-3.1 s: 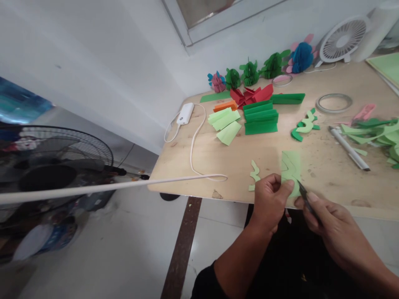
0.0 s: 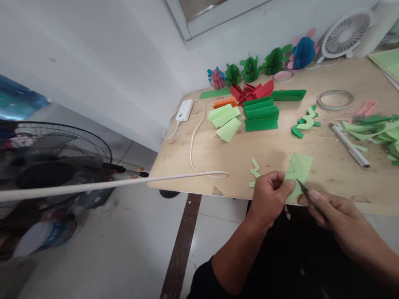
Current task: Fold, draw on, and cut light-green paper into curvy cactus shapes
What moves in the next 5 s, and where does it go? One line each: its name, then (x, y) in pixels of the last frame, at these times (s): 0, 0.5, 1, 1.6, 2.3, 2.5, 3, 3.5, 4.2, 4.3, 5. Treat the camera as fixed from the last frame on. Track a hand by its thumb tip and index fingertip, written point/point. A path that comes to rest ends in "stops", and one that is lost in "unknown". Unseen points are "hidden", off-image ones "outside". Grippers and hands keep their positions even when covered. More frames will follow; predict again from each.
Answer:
light-green paper with drawn curvy outline: (298, 174) (298, 173) (290, 170) (299, 179) (292, 178) (287, 174) (296, 181) (297, 181) (299, 182) (298, 181) (301, 182)
thread snips with blue handles: (310, 196) (310, 196) (330, 202) (327, 177) (332, 186) (327, 203) (320, 212) (314, 209) stops
left hand: (301, 181)/(295, 189) (302, 180)/(295, 188) (297, 175)/(290, 184) (307, 180)/(298, 187) (294, 172)/(279, 181) (290, 170)/(276, 179) (298, 174)/(286, 185) (302, 176)/(291, 188) (302, 176)/(295, 183) (303, 176)/(296, 183) (306, 175)/(297, 186)
right hand: (307, 191)/(323, 223) (306, 192)/(323, 222) (330, 194)/(330, 218) (304, 186)/(308, 185) (326, 181)/(316, 188) (327, 192)/(325, 220) (307, 193)/(313, 214) (302, 191)/(311, 216) (300, 190)/(309, 217) (298, 191)/(309, 217) (301, 192)/(311, 218)

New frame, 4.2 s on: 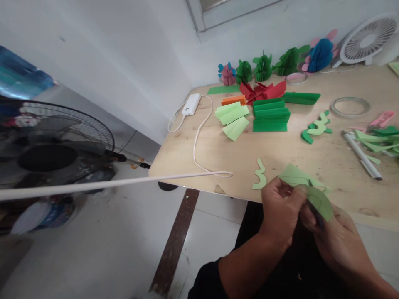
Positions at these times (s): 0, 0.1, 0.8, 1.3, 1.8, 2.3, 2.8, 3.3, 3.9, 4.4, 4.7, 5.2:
light-green paper with drawn curvy outline: (308, 189) (307, 188) (310, 188) (311, 188) (311, 189) (311, 189) (311, 188) (312, 189) (309, 191) (307, 194) (306, 194) (300, 194)
thread snips with blue handles: (318, 216) (317, 215) (318, 216) (317, 215) (317, 216) (317, 216) (317, 216) (317, 215) (317, 218) (319, 226) (318, 226) (313, 212)
left hand: (313, 183)/(303, 189) (313, 183)/(304, 189) (317, 183)/(305, 193) (315, 184)/(305, 193) (315, 183)/(305, 193) (317, 183)/(305, 192) (319, 181)/(306, 192) (317, 182)/(306, 193) (312, 188)/(305, 190) (308, 189)/(300, 194) (307, 190)/(298, 195) (302, 183)/(293, 192)

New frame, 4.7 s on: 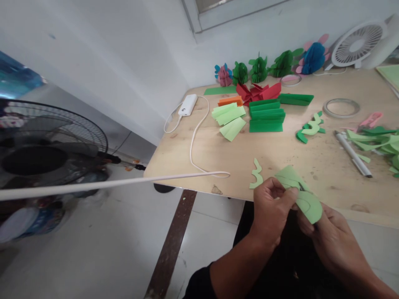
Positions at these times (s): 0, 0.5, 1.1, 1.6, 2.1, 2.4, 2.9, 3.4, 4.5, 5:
light-green paper with drawn curvy outline: (302, 193) (296, 192) (294, 192) (292, 193) (293, 193) (289, 193) (292, 196) stops
thread snips with blue handles: (314, 223) (309, 210) (307, 207) (306, 208) stops
left hand: (303, 188)/(294, 194) (298, 181)/(290, 191) (298, 181)/(290, 188) (298, 180)/(288, 190) (297, 182)/(290, 190) (296, 182)/(288, 190) (299, 183)/(289, 193) (297, 181)/(286, 192) stops

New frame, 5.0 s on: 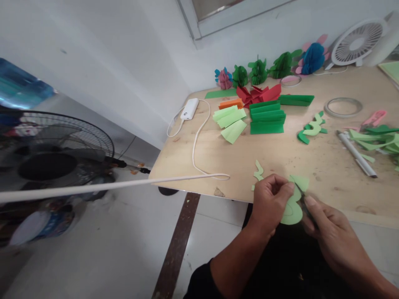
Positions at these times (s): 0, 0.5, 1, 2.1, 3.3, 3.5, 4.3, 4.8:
light-green paper with drawn curvy outline: (294, 201) (297, 202) (297, 201) (294, 204) (292, 206) (291, 206) (289, 181) (296, 178)
thread snips with blue handles: (307, 208) (308, 204) (307, 204) (307, 204) (307, 205) (307, 205) (314, 192) (334, 179)
left hand: (297, 184)/(291, 191) (299, 183)/(292, 191) (300, 182)/(292, 191) (300, 186)/(292, 192) (302, 188)/(293, 193) (300, 189)/(293, 193) (280, 160)/(272, 170) (302, 179)/(292, 186)
right hand: (304, 196)/(314, 228) (303, 195)/(304, 217) (302, 194)/(312, 222) (304, 192)/(316, 226) (304, 193)/(315, 227) (304, 193)/(316, 226) (293, 196)/(305, 207) (308, 183)/(320, 194)

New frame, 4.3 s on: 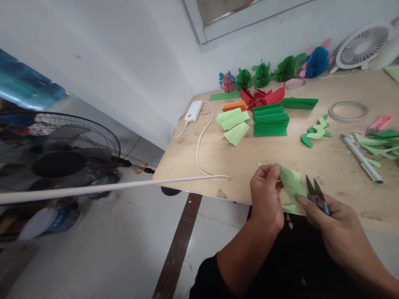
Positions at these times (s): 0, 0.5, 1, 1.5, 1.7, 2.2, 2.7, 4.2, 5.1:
light-green paper with drawn curvy outline: (292, 184) (299, 182) (289, 173) (294, 176) stops
thread snips with blue handles: (317, 196) (338, 183) (321, 213) (315, 208) stops
left hand: (283, 163)/(275, 172) (305, 182)/(295, 189) (295, 174)/(287, 179) (303, 177)/(295, 180) (306, 176)/(296, 180) (306, 177)/(298, 181) (307, 176)/(299, 182) (306, 177)/(298, 185) (303, 176)/(294, 184)
right hand: (296, 199)/(308, 211) (311, 186)/(323, 198) (321, 201)/(317, 227) (314, 197)/(317, 230) (314, 195)/(316, 228) (314, 194)/(316, 228) (314, 193)/(316, 226) (315, 194)/(318, 227) (313, 196)/(320, 229)

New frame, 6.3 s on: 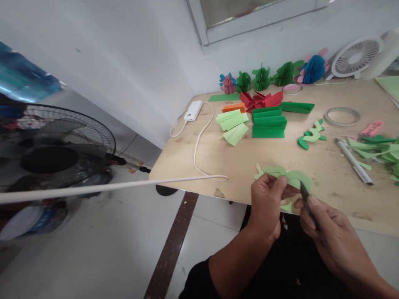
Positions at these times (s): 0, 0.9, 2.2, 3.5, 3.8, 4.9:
light-green paper with drawn curvy outline: (290, 176) (288, 178) (299, 173) stops
thread snips with blue handles: (309, 205) (328, 194) (311, 209) (308, 201) stops
left hand: (293, 173)/(287, 184) (291, 174)/(285, 185) (300, 180)/(292, 186) (304, 177)/(295, 190) (304, 176)/(294, 191) (301, 182)/(293, 191)
right hand: (308, 197)/(314, 230) (318, 196)/(322, 212) (310, 199)/(312, 228) (307, 193)/(309, 222) stops

